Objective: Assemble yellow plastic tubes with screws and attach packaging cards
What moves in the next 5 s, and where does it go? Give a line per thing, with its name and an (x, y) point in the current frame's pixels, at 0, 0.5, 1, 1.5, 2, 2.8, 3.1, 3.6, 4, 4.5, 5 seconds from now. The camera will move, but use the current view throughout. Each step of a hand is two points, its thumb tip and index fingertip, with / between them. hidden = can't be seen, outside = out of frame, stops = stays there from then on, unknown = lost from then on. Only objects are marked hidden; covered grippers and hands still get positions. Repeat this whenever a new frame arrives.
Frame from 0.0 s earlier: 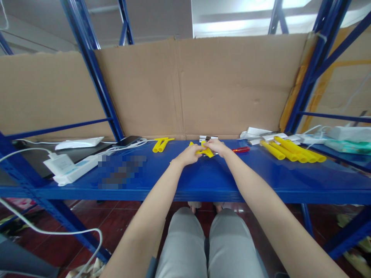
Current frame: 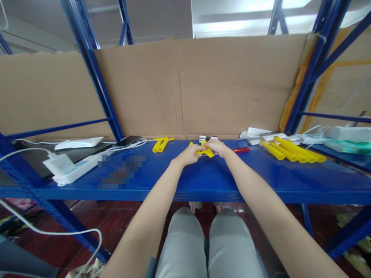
yellow T-shaped plastic tube: (194, 153) (195, 155) (197, 154) (190, 154) (187, 157) stops
left hand: (201, 155)/(207, 150) (204, 158)/(207, 143) (198, 157)/(204, 144) (201, 148)/(201, 144) (196, 148)/(195, 146) (195, 149)/(196, 147) stops
right hand: (202, 145)/(203, 146) (203, 144)/(201, 143) (203, 144)/(201, 144) (225, 139)/(220, 140) (222, 146)/(218, 144) (218, 146)/(215, 147) (217, 146)/(214, 146) (217, 146)/(215, 146) (217, 146)/(215, 146) (216, 146)/(214, 147) (205, 142)/(206, 142)

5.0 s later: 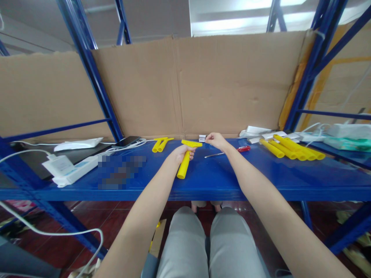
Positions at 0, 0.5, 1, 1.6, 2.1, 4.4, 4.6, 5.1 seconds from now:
right hand: (204, 141)/(205, 142) (198, 143)/(199, 144) (198, 143)/(199, 145) (200, 144)/(200, 145) (198, 144)/(202, 145) (208, 139)/(207, 137) (225, 144)/(224, 145) (239, 153)/(235, 151)

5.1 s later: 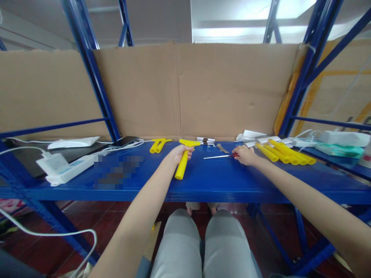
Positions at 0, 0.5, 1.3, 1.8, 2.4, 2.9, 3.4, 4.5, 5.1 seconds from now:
yellow T-shaped plastic tube: (184, 158) (183, 158) (183, 159) (184, 159) (183, 159) (183, 158) (182, 157) (179, 153) (179, 152)
red-handled screwdriver: (228, 156) (230, 154) (229, 142) (226, 143) (225, 144) (224, 144) (221, 145) (218, 149) (219, 150)
right hand: (235, 156)/(231, 154) (235, 157)/(234, 157) (232, 142)/(230, 141) (230, 144)/(228, 143) (230, 144)/(227, 143) (230, 144)/(228, 143) (228, 147)/(225, 145) (222, 152)/(223, 150) (220, 154)/(222, 152)

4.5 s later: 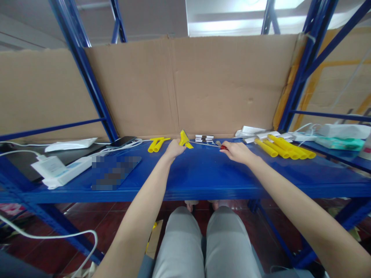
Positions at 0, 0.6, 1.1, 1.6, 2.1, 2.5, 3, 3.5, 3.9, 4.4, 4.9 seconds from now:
red-handled screwdriver: (216, 146) (215, 148) (218, 147) (217, 145) (216, 148) (217, 149) (214, 153) (216, 151) stops
left hand: (185, 148)/(186, 146) (186, 146)/(186, 144) (191, 143)/(189, 145) (186, 145)/(185, 143) (184, 149)/(184, 149) (185, 149)/(184, 151) (187, 151)/(186, 153) (185, 150)/(184, 153) stops

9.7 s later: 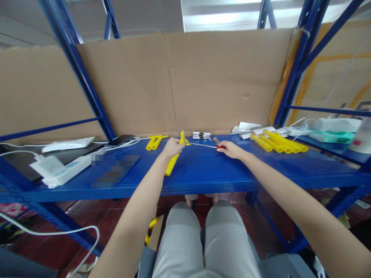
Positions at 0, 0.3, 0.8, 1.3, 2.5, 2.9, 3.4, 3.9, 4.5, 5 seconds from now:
left hand: (183, 147)/(184, 149) (182, 147)/(184, 149) (183, 148)/(183, 151) (182, 148)/(183, 150) (184, 148)/(185, 148) (185, 147)/(185, 149) (188, 149)/(189, 147) (191, 151)/(192, 141) (188, 153)/(196, 144) (187, 150)/(193, 142)
right hand: (216, 148)/(216, 150) (216, 149)/(217, 150) (217, 151)/(218, 150) (216, 150)/(216, 151) (217, 149)/(217, 149) (218, 150)/(218, 150) (217, 150)/(217, 147) (218, 150)/(217, 146) (218, 149)/(217, 147) (214, 142)/(211, 142)

